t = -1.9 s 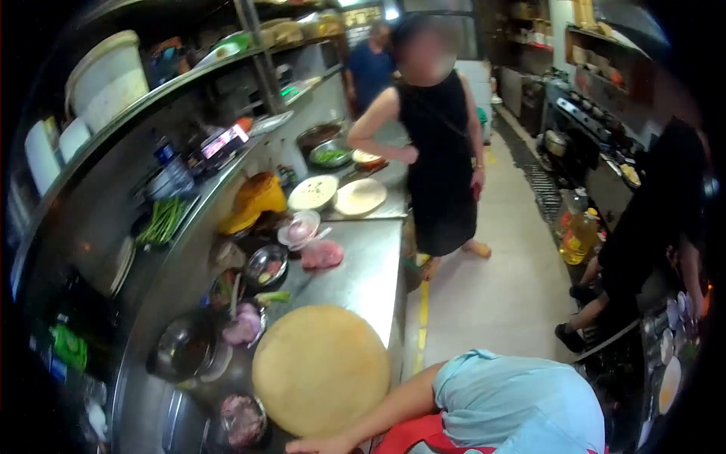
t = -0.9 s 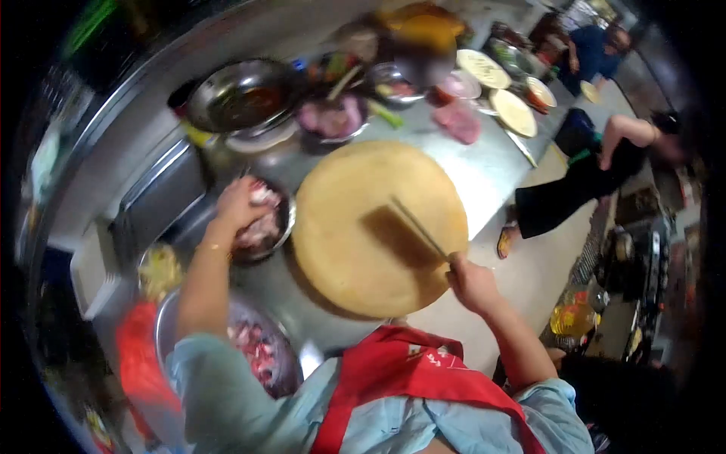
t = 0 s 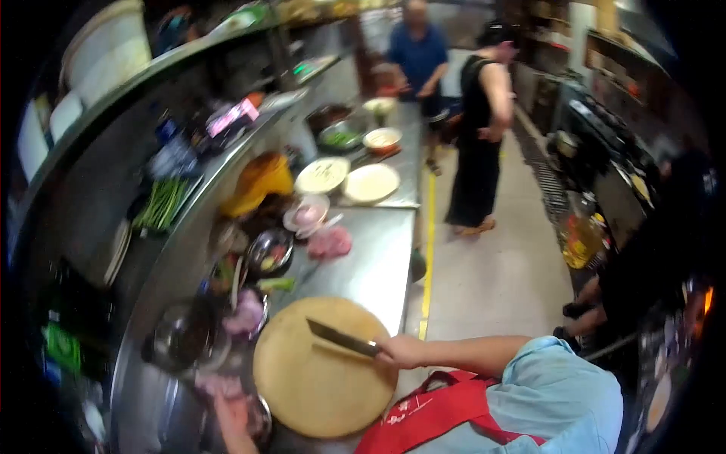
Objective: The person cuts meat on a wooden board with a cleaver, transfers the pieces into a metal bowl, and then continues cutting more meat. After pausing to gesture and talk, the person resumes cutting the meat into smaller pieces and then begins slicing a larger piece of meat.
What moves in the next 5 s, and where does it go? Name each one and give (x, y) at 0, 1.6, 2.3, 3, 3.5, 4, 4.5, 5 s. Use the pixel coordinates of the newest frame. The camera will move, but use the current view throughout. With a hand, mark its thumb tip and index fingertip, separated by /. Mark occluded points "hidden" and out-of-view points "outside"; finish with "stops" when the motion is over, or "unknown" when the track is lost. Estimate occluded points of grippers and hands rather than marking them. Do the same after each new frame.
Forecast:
cleaver with wooden handle: (344, 339) (337, 347) (330, 351) (309, 390) (301, 394) (304, 394) (308, 394) (316, 382)
large slab of raw ribs: (221, 386) hidden (245, 418) stops
left hand: (217, 387)/(226, 384) (312, 394)/(311, 393) (310, 403)/(301, 400) (310, 404)/(305, 398) (307, 408)/(302, 401) (309, 406)/(302, 403) (307, 407)/(299, 404) (304, 405)/(297, 399)
right hand: (378, 356)/(379, 347) (373, 351)/(367, 345) (369, 356)/(361, 347) (356, 377)/(347, 370) (346, 379)/(338, 372) (331, 389)/(326, 385) (337, 393)/(337, 386) (362, 381)/(356, 376)

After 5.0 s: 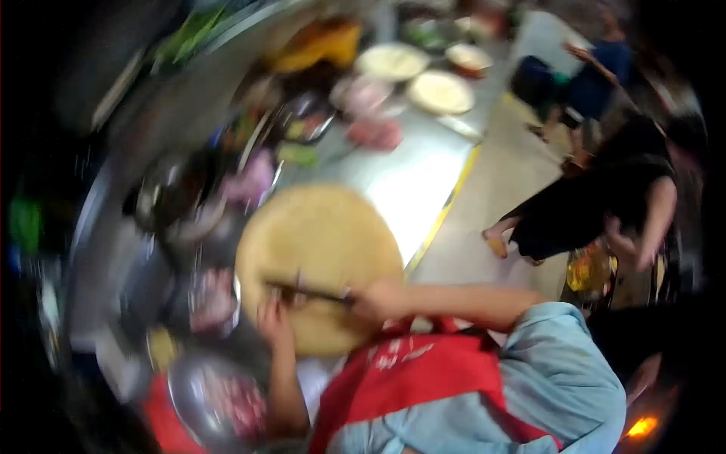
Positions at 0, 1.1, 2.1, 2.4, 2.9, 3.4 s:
cleaver with wooden handle: (306, 292) (313, 320) (300, 318) (295, 317) (367, 313) (371, 303)
small chunk of raw meat: (294, 291) (304, 288) stops
small scrap of raw meat: hidden hidden hidden (294, 322) (288, 324) (321, 302)
left hand: (280, 306)/(275, 297) (309, 319)/(291, 313) (305, 315)/(293, 316) (296, 324)/(285, 317) (282, 334)/(272, 312) (321, 308)/(317, 297)
right hand: (357, 309)/(352, 299) (385, 332)/(378, 319) (351, 319)/(347, 305) (350, 319)/(345, 308) (420, 320)/(422, 310) (420, 321)/(423, 311)

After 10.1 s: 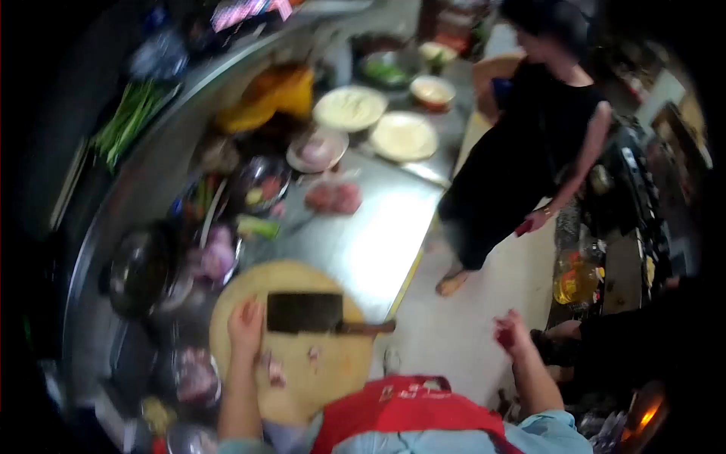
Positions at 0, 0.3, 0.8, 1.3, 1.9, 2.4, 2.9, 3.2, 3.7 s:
left hand: (259, 309)/(254, 298) (266, 249)/(263, 238) (287, 223)/(287, 202) (272, 183)/(267, 170) unknown
right hand: (509, 313)/(507, 309) (632, 325)/(628, 325) (625, 418)/(619, 417) (597, 389)/(594, 390) unknown

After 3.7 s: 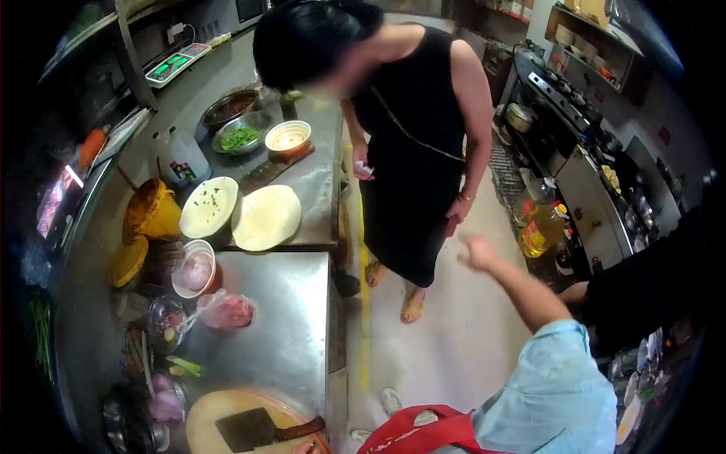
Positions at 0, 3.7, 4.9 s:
left hand: (315, 448)/(310, 441) outside outside
right hand: (460, 260)/(459, 235) outside (296, 430)/(283, 422)

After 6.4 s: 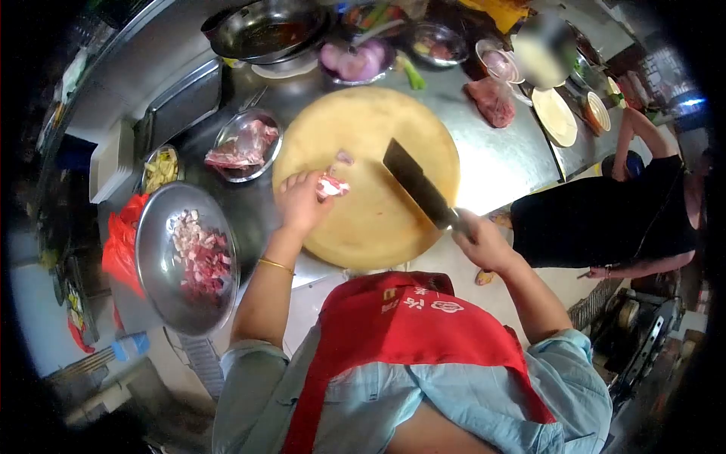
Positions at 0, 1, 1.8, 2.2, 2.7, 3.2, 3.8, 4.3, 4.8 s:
cleaver with wooden handle: (417, 185) (401, 185) (370, 202) (368, 192) (372, 191) (338, 174) (438, 173) (445, 180) hidden
small chunk of raw meat: (331, 186) (349, 200) (352, 202) (328, 194) (335, 193) (346, 192) (373, 177) stops
left hand: (327, 197)/(318, 171) (338, 193)/(330, 188) (347, 199)/(336, 189) (328, 191)/(323, 174) (334, 198)/(329, 184) (351, 198)/(342, 192) (349, 222)/(350, 201) (343, 203)/(344, 188) unknown
right hand: (456, 235)/(457, 219) (424, 229)/(431, 218) (421, 252)/(423, 235) (409, 244)/(407, 223) (410, 244)/(409, 230) (376, 200)/(379, 184) (454, 238)/(460, 230) (454, 236)/(461, 227) unknown

